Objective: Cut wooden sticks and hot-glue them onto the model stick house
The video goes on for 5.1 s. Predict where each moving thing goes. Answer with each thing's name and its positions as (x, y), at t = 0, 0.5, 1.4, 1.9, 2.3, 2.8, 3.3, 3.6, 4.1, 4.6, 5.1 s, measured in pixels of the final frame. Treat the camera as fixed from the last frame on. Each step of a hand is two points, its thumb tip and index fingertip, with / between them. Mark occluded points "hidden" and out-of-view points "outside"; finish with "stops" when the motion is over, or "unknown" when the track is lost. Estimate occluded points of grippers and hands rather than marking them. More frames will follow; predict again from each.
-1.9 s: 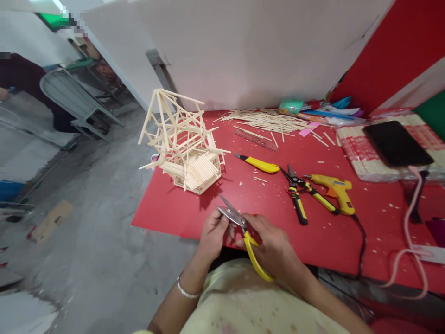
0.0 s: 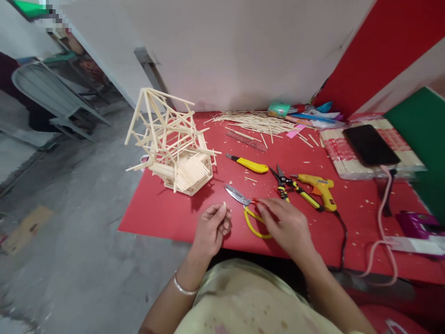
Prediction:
scissors with yellow and red handles: (248, 205) (234, 219) stops
yellow hot glue gun: (321, 186) (321, 186) (319, 183) (317, 185) (353, 178) (222, 167) (206, 168) stops
short wooden stick piece: (225, 205) (230, 211) (228, 213) (213, 208) (195, 209) (181, 208) (179, 203) (177, 201) stops
left hand: (225, 208)/(226, 209) (232, 214)/(232, 216) (229, 216)/(226, 214) (216, 212)/(212, 208) (196, 213)/(195, 211) (182, 211)/(181, 210) (181, 206)/(180, 207) (179, 203)/(178, 205) stops
right hand: (259, 210)/(255, 202) (233, 210)/(228, 215) (306, 195)/(307, 184) (317, 193)/(325, 195) (332, 193)/(346, 203) (218, 183)/(239, 184) (212, 179)/(221, 172) (214, 178)/(222, 173) (213, 179)/(220, 176) stops

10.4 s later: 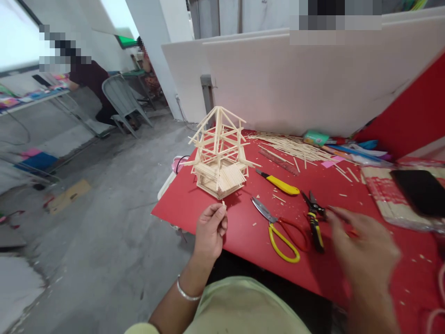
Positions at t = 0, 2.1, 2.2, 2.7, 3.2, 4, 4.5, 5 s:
yellow hot glue gun: hidden hidden (337, 185) (255, 175) (254, 174) (254, 176) (254, 176) (284, 168)
left hand: (225, 208)/(223, 209) (221, 205)/(218, 209) (222, 204)/(219, 208) (222, 202)/(220, 207) (222, 200)/(221, 204) (223, 200)/(221, 205) (222, 197)/(221, 203) (222, 201)/(220, 205)

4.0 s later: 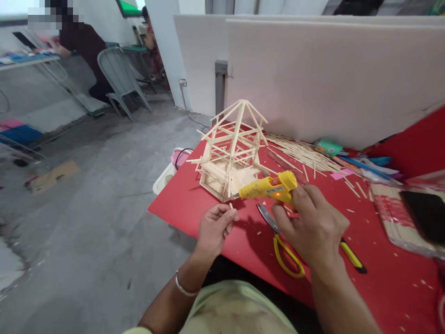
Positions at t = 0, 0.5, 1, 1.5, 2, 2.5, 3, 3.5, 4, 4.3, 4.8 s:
yellow hot glue gun: (275, 187) (275, 187) (308, 182) (345, 238) (350, 242) stops
short wooden stick piece: (231, 206) (231, 203) (231, 207) (242, 216) (243, 220) (239, 217) (241, 203) (233, 197) stops
left hand: (235, 210)/(231, 213) (235, 206)/(231, 211) (235, 211)/(229, 214) (249, 221)/(243, 222) (246, 224)/(243, 226) (236, 214)/(238, 216) (223, 203)/(223, 207) (223, 199)/(222, 197) (225, 198)/(223, 197) (225, 197)/(223, 196) (224, 202)/(224, 192)
right hand: (281, 200)/(287, 189) (281, 200)/(288, 191) (303, 197)/(325, 184) (348, 249)/(357, 247) (249, 232)/(245, 221) (248, 223)/(244, 217) (244, 212)/(246, 208) (238, 207)/(239, 200) (237, 205)/(237, 198) (238, 206)/(237, 198) (238, 204)/(243, 193)

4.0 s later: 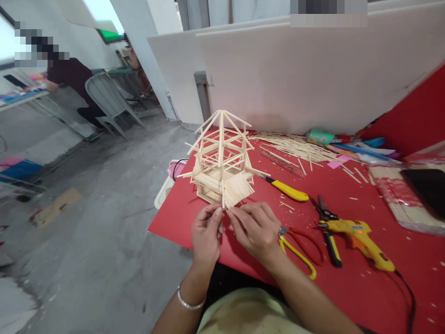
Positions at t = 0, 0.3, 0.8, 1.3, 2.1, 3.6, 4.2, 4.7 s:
left hand: (219, 210)/(218, 209) (220, 209)/(219, 208) (219, 214)/(218, 204) (222, 214)/(222, 202) (223, 212)/(223, 201) (218, 219)/(218, 212) (260, 239)/(261, 241) (270, 236)/(270, 240)
right hand: (233, 216)/(231, 209) (234, 216)/(231, 208) (234, 213)/(236, 203) (234, 212)/(232, 205) (235, 212)/(228, 206) (254, 224)/(250, 219) (297, 253)/(297, 238) (293, 250)/(290, 237)

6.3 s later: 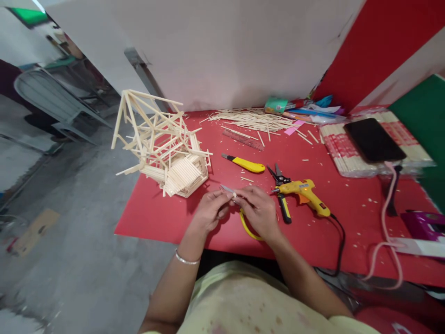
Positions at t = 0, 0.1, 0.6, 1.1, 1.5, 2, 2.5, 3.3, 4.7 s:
tiny wooden stick offcut: (234, 196) (234, 196) (233, 195) (249, 191) (240, 194) (236, 200) (238, 204) (224, 202) (225, 196)
left hand: (233, 193)/(234, 199) (232, 193)/(233, 198) (234, 193)/(233, 197) (227, 186)/(231, 183) (238, 193)/(240, 198) (235, 200)/(235, 205) (237, 206)/(237, 206) (222, 203)/(226, 206) (221, 200)/(228, 198)
right hand: (238, 198)/(233, 192) (237, 199)/(232, 192) (238, 200)/(231, 192) (252, 193)/(246, 192) (245, 195)/(238, 191) (241, 203)/(235, 200) (243, 198)/(240, 208) (228, 203)/(225, 204) (230, 199)/(225, 197)

